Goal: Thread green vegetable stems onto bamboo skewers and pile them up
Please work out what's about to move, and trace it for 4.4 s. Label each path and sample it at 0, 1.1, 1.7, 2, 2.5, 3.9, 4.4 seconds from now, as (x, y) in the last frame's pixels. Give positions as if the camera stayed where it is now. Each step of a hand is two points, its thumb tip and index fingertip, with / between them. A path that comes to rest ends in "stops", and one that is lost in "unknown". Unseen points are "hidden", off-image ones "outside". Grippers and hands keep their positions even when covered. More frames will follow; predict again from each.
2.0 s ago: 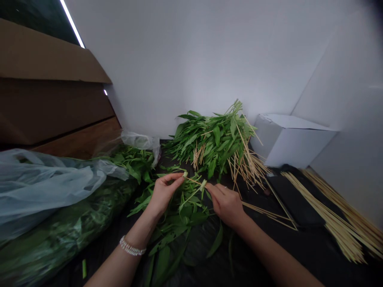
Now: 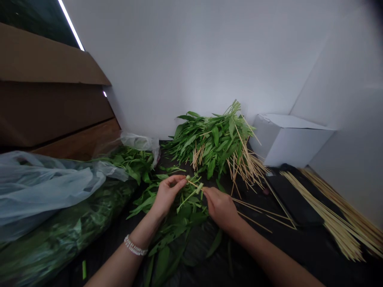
bamboo skewer with threaded greens: (230, 207) (254, 206) (244, 200) stops
leafy green vegetable stem: (159, 194) (199, 182) (186, 213) (185, 213) (185, 213) (184, 208) (184, 207)
left hand: (188, 181)/(185, 178) (176, 186)/(178, 186) (191, 192)/(193, 193) (190, 195)/(192, 189) (190, 190)/(194, 187) (186, 178)/(187, 176) (186, 179)/(187, 176)
right hand: (207, 194)/(201, 192) (233, 179)/(227, 174) (214, 196)/(207, 192) (213, 196)/(206, 193) (212, 195)/(206, 193) (211, 192)/(205, 188) (211, 193)/(205, 187)

